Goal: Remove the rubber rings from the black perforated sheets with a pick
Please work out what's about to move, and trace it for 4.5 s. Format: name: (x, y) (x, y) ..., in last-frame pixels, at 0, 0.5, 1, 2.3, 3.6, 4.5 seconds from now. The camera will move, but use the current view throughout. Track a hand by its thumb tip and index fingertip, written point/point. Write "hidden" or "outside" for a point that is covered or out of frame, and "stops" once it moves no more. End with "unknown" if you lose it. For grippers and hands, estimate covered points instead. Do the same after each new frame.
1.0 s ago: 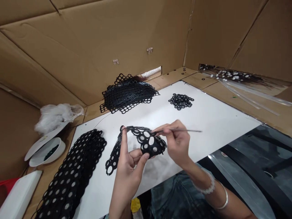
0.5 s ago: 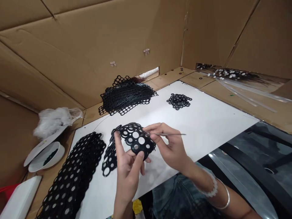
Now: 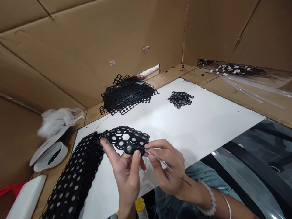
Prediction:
black perforated rubber sheet: (125, 139) (127, 139) (136, 136) (137, 137) (134, 161) (137, 158)
flat metal pick: (169, 167) (163, 145) (174, 161) (179, 136) (161, 149) (173, 160)
left hand: (140, 149)/(101, 140) (142, 150)/(110, 137) (145, 155)/(113, 137) (146, 152)/(126, 134) (129, 160)/(123, 139) (132, 151)/(132, 141)
right hand: (152, 155)/(147, 158) (152, 146)/(149, 151) (156, 154)/(154, 160) (165, 138)/(155, 142) (150, 155)/(156, 171) (151, 153)/(141, 149)

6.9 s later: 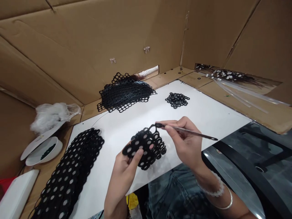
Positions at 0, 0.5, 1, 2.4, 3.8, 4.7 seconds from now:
black perforated rubber sheet: (146, 147) (143, 143) (141, 144) (145, 144) (147, 144) (154, 148)
flat metal pick: (188, 131) (163, 147) (155, 158) (155, 158) (159, 153) (188, 133)
left hand: (143, 148)/(146, 144) (141, 144)/(139, 132) (135, 143)/(131, 128) (145, 144)/(141, 128) (146, 145)/(140, 128) (149, 148)/(154, 140)
right hand: (167, 126)/(172, 130) (146, 143)/(149, 147) (144, 152)/(140, 156) (145, 144)/(141, 152) (150, 140)/(149, 148) (171, 129)/(173, 133)

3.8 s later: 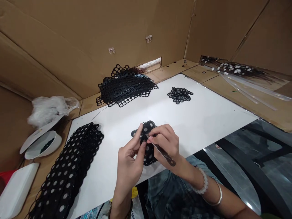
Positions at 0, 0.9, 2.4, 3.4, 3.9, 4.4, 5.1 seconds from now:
black perforated rubber sheet: (148, 141) (156, 145) (154, 143) (147, 136) (153, 140) (147, 136) (146, 133)
flat metal pick: (162, 151) (195, 131) (186, 140) (165, 147) (188, 132) (170, 146) (156, 154)
left hand: (147, 142)/(141, 124) (150, 146)/(155, 137) (152, 147)/(150, 132) (145, 144)/(134, 124) (147, 143)/(140, 140) (148, 140)/(146, 128) (149, 144)/(147, 129)
right hand: (151, 136)/(151, 146) (175, 126)/(178, 131) (166, 136)/(165, 141) (155, 138)/(151, 144) (171, 129)/(169, 134) (155, 136)/(154, 141) (150, 138)/(149, 148)

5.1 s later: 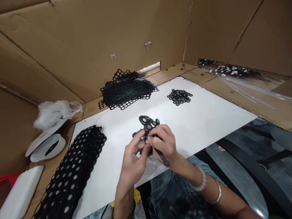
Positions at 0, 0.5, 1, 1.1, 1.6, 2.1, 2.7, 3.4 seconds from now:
black perforated rubber sheet: (148, 133) (152, 139) (142, 138) (142, 138) (144, 136) (152, 135) (144, 137) (152, 138)
flat metal pick: (158, 152) (180, 137) (167, 160) (166, 160) (165, 155) (180, 140) (163, 156) (181, 161)
left hand: (151, 143)/(149, 129) (154, 146)/(156, 137) (143, 142)/(142, 138) (143, 142)/(143, 139) (152, 147)/(153, 139) (151, 144)/(152, 146) (149, 143)/(146, 128) (151, 151)/(151, 136)
right hand: (152, 137)/(151, 146) (160, 134)/(158, 137) (152, 149)/(149, 153) (150, 148)/(148, 154) (154, 141)/(154, 150) (164, 135)/(163, 142) (152, 142)/(152, 152) (159, 150)/(155, 156)

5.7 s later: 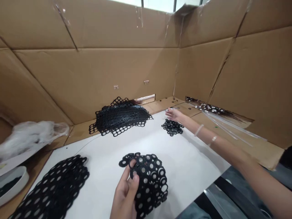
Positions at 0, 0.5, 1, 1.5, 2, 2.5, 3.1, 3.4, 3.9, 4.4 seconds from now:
black perforated rubber sheet: (147, 179) (144, 182) (142, 181) (154, 190) (143, 187) (146, 188) (144, 188) (146, 189) (146, 184) (143, 176)
flat metal pick: hidden (171, 195) (166, 208) (185, 181) (173, 214) (165, 213) (164, 203) (171, 203) (178, 204) (166, 218)
left hand: (135, 170)/(133, 160) (140, 173)/(132, 160) (142, 182)/(135, 168) (147, 185)/(146, 170) (146, 185)/(142, 173) (152, 191)/(148, 170) (151, 188)/(142, 163) (153, 186)/(144, 165) (142, 182)/(136, 162) (146, 186)/(132, 162)

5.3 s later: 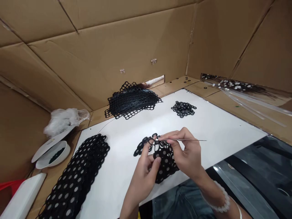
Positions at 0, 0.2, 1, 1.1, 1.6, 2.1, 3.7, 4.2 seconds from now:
black perforated rubber sheet: (160, 156) (156, 154) (148, 149) (149, 147) (154, 153) (151, 148) (162, 159) (156, 152)
flat metal pick: (182, 140) (181, 151) (168, 172) (167, 173) (179, 150) (174, 171) hidden (162, 124)
left hand: (160, 154)/(152, 138) (161, 158)/(147, 137) (153, 157)/(142, 135) (154, 158)/(144, 135) (154, 156)/(144, 136) (153, 155)/(139, 135) (153, 151)/(151, 146) (148, 151)/(146, 142)
right hand: (169, 140)/(169, 144) (167, 148)/(169, 153) (160, 157)/(158, 166) (158, 158)/(156, 167) (167, 148)/(168, 150) (165, 155)/(161, 163) unknown

